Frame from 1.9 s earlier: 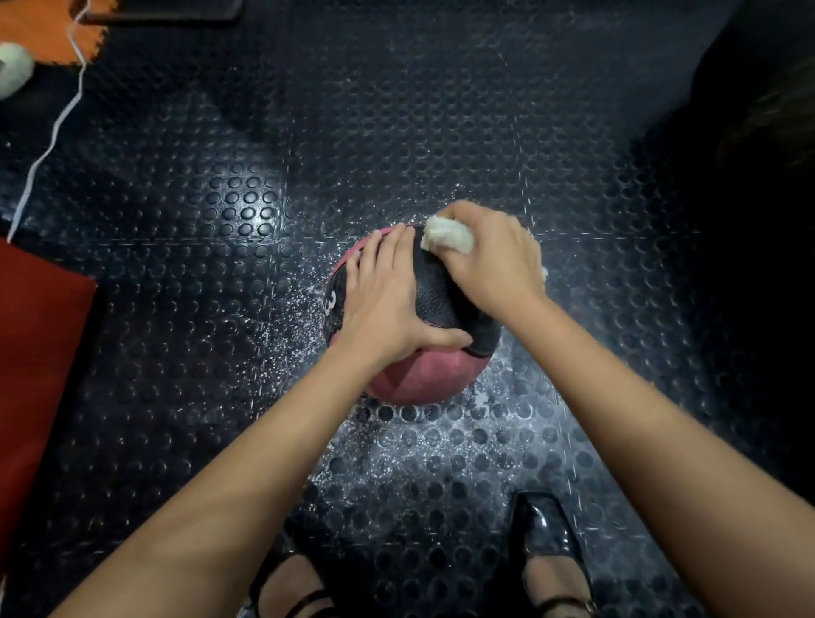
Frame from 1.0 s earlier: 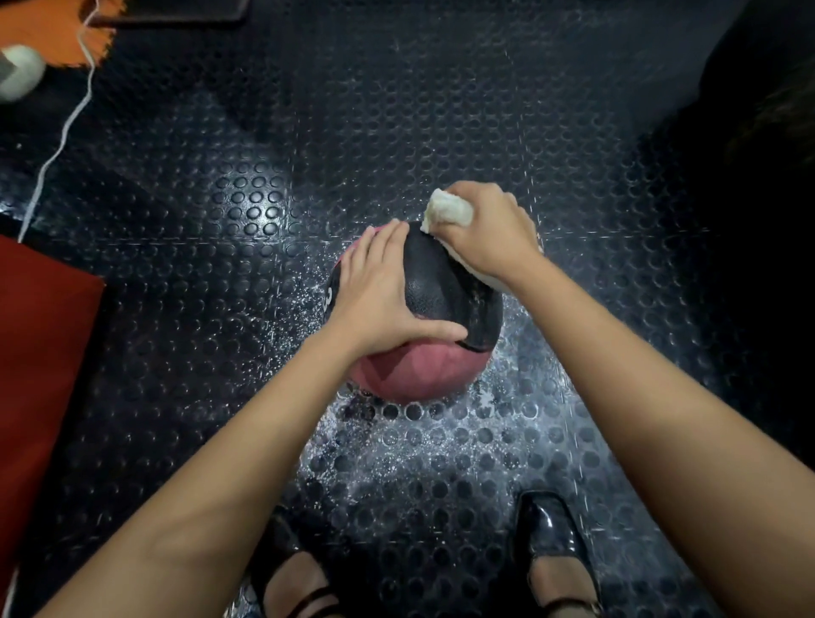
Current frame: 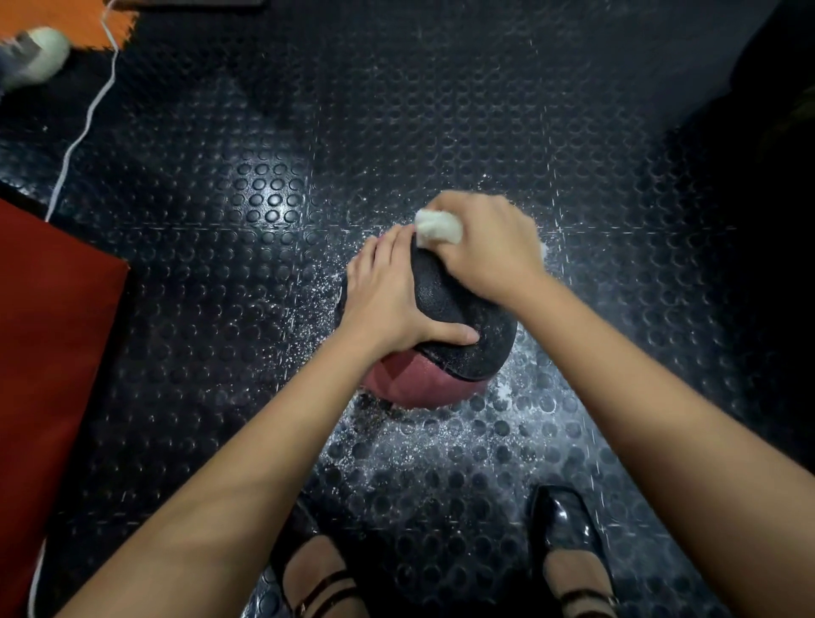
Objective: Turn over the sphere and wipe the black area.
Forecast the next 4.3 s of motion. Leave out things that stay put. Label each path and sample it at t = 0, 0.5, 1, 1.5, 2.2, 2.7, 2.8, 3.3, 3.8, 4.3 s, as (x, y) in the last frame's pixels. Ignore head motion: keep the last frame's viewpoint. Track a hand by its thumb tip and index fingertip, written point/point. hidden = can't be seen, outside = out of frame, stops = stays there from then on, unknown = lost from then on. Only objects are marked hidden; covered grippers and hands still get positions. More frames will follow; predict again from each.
black and pink medicine ball: (427, 317) (427, 321) (429, 318) (429, 315) (432, 311) (437, 306) (437, 307) (439, 299) (434, 297) (428, 294)
crumpled white cloth: (441, 228) (457, 227) (462, 225) (468, 231) (473, 232) (475, 248) (501, 238) (503, 228) (493, 253) (492, 277)
left hand: (479, 338)/(411, 225) (475, 348)/(411, 229) (480, 339)/(414, 224) (485, 334)/(411, 225) (490, 345)/(412, 226) (496, 328)/(421, 217) (501, 331)/(421, 219) (496, 338)/(450, 208) (486, 327)/(428, 208) (481, 331)/(418, 206)
right hand: (426, 229)/(425, 218) (437, 232)/(441, 221) (440, 229)/(447, 221) (442, 234)/(454, 226) (458, 233)/(462, 223) (464, 244)/(467, 233) (479, 238)/(488, 227) (483, 225)/(495, 224) (480, 249)/(481, 238) (494, 290)/(485, 259)

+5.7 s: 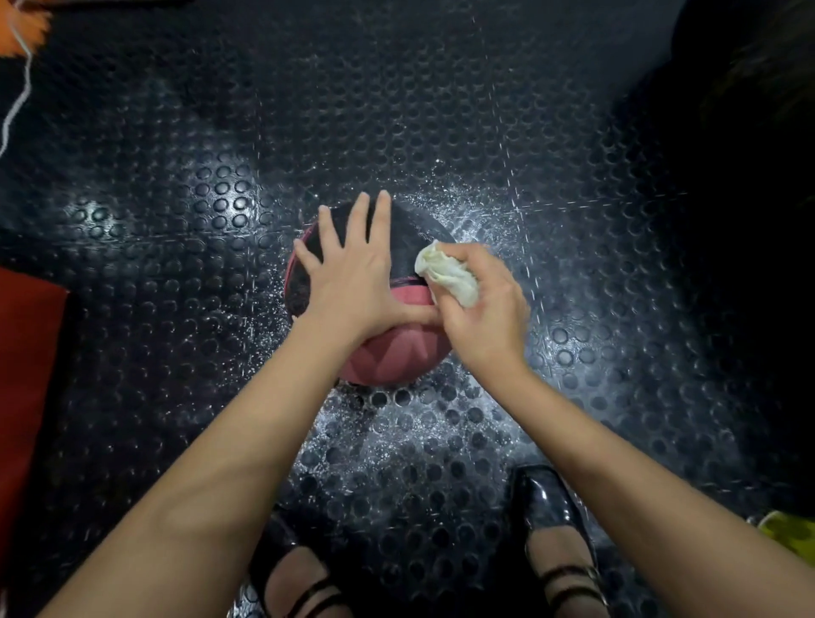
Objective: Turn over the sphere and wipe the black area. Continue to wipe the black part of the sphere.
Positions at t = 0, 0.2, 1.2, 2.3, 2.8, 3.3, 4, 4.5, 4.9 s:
black and pink medicine ball: (377, 293) (373, 292) (388, 293) (385, 295) (382, 295) (387, 299) (381, 290) (384, 291) (406, 290)
crumpled white cloth: (448, 273) (455, 288) (438, 220) (453, 256) (511, 274) (475, 243) (463, 226) (409, 169) (416, 192)
left hand: (448, 312)/(377, 184) (440, 326)/(364, 194) (457, 327)/(395, 198) (450, 331)/(393, 198) (464, 317)/(391, 198) (324, 215)/(327, 263) (323, 235)/(308, 221) (396, 291)/(349, 209) (454, 307)/(374, 199)
right hand: (435, 277)/(435, 254) (442, 290)/(442, 267) (423, 219)/(423, 208) (440, 254)/(440, 241) (489, 258)/(495, 249) (463, 233)/(452, 254) (462, 192)/(465, 206) (391, 179)/(406, 155) (417, 193)/(404, 179)

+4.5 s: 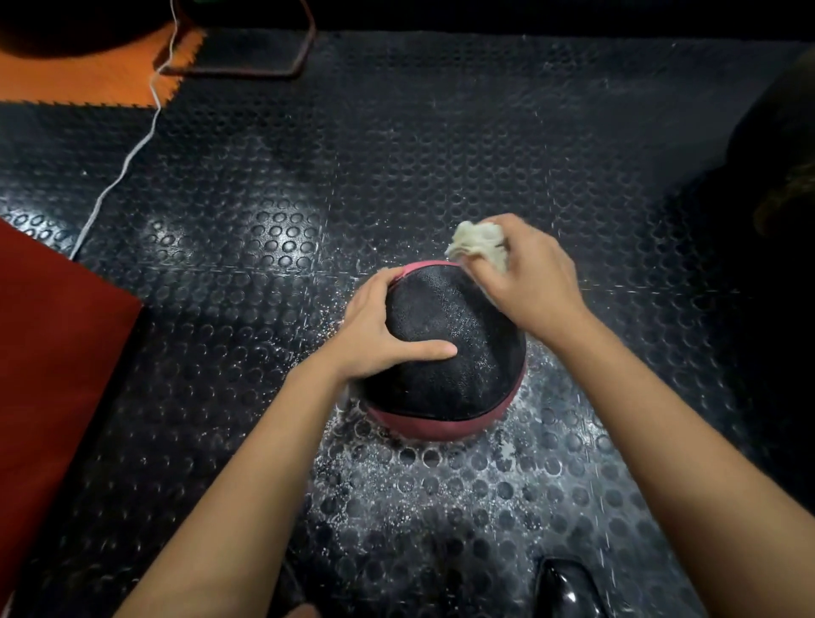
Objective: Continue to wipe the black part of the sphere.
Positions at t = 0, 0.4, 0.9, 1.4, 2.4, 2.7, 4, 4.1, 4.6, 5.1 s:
black and pink medicine ball: (439, 350) (459, 353) (459, 357) (457, 356) (459, 351) (458, 350) (450, 335) stops
crumpled white cloth: (479, 243) (480, 263) (466, 273) (493, 280) (494, 294) (503, 295) (507, 301) (524, 292) (514, 314) (528, 332)
left hand: (454, 354)/(416, 270) (506, 376)/(439, 263) (513, 384)/(436, 266) (511, 386)/(433, 270) (502, 403)/(436, 271) (506, 399)/(436, 271) (497, 381)/(434, 257) (500, 379)/(438, 257) (497, 371)/(430, 253) (498, 372)/(431, 254)
right hand: (461, 251)/(476, 231) (482, 265)/(470, 251) (477, 272)/(460, 260) (497, 280)/(484, 266) (495, 303)/(494, 279) (501, 301)/(502, 274) (510, 310)/(506, 289) (524, 295)/(524, 279) (513, 319)/(514, 307) (524, 333)/(525, 326)

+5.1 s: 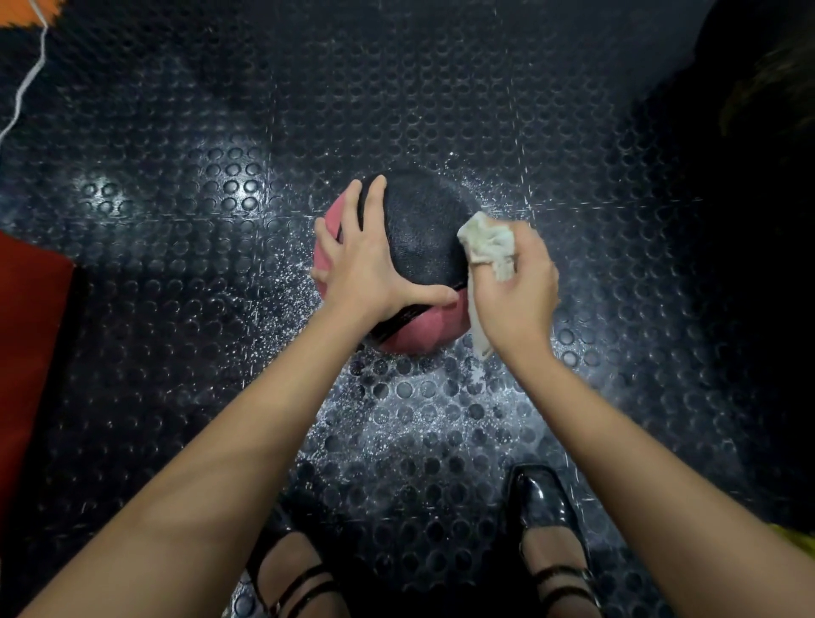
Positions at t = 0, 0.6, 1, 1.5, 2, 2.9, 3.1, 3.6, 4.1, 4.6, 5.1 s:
black and pink medicine ball: (402, 261) (398, 260) (392, 259) (393, 258) (390, 276) (395, 286) (392, 285) (391, 282) (391, 286) (400, 302) (399, 305)
crumpled white cloth: (486, 251) (476, 262) (481, 259) (489, 236) (459, 287) (442, 216) (444, 228) (554, 193) (431, 227) (487, 254) (462, 243)
left hand: (457, 296)/(379, 176) (446, 288)/(359, 175) (440, 287)/(350, 180) (438, 290)/(351, 179) (385, 198)/(382, 173) (398, 230)/(392, 199) (387, 217)/(382, 187) (369, 206)/(368, 188) (344, 202)/(350, 184) (376, 232)/(376, 202) (371, 246)/(369, 212)
right hand: (482, 253)/(483, 245) (472, 270)/(473, 257) (476, 264)/(478, 254) (480, 230)/(482, 225) (460, 300)/(455, 269) (446, 221)/(440, 209) (447, 237)/(435, 213) (546, 169)/(563, 197) (425, 234)/(420, 206) (490, 249)/(487, 252) (472, 238)/(466, 247)

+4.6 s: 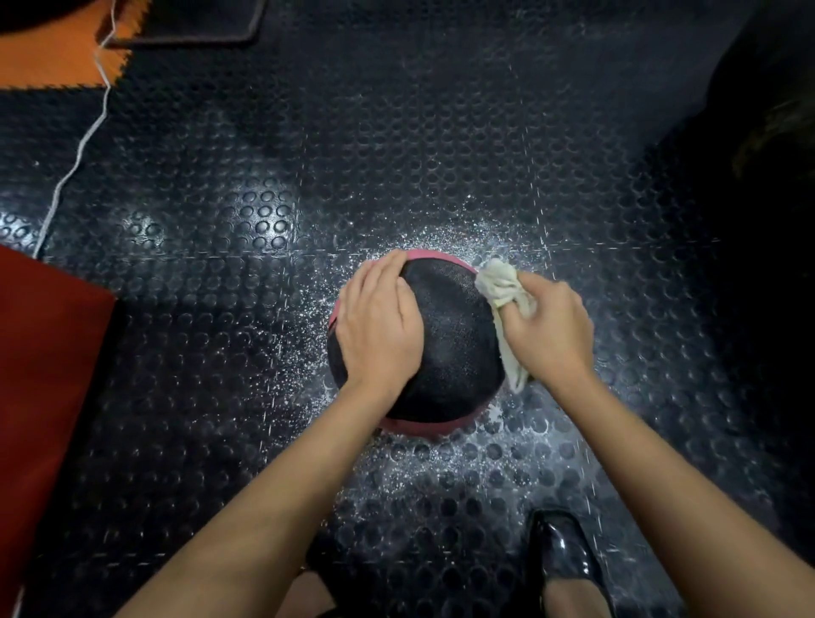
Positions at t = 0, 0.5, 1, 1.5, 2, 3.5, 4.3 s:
black and pink medicine ball: (420, 343) (419, 346) (416, 344) (419, 345) (419, 344) (411, 336) (414, 320)
crumpled white cloth: (504, 298) (481, 288) (440, 270) (454, 261) (477, 267) (481, 285) (472, 259)
left hand: (399, 278)/(399, 248) (394, 290)/(392, 258) (393, 284)/(391, 256) (398, 285)/(397, 256) (420, 292)/(420, 258) (410, 286)/(410, 255) (420, 264)/(417, 234)
right hand: (508, 294)/(504, 296) (490, 283)/(485, 293) (453, 275)/(436, 271) (466, 262)/(457, 268) (467, 261)/(475, 272) (493, 290)/(476, 275) (487, 267)/(467, 263)

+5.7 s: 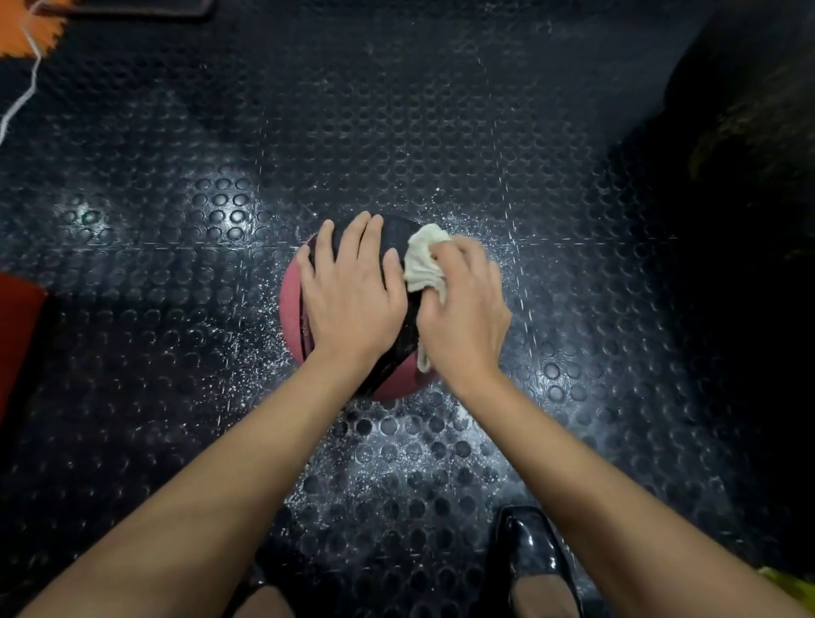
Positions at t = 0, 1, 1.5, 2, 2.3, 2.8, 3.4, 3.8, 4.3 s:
black and pink medicine ball: (373, 307) (373, 317) (366, 314) (367, 318) (358, 323) (358, 327) (375, 330) stops
crumpled white cloth: (427, 264) (434, 252) (447, 316) (458, 315) (444, 338) (457, 332) (464, 304) (450, 345) (459, 345)
left hand: (386, 248)/(369, 217) (388, 275)/(376, 237) (376, 271)/(372, 233) (373, 276)/(378, 236) (360, 261)/(352, 229) (363, 264)/(360, 233) (395, 278)/(391, 246) (394, 264)/(387, 235) (390, 264)/(386, 235)
right hand: (440, 288)/(428, 255) (443, 255)/(429, 256) (450, 331)/(442, 305) (460, 319)/(458, 309) (449, 349)/(438, 320) (464, 334)/(452, 320) (464, 301)/(453, 290) (459, 373)/(445, 337) (470, 367)/(452, 335)

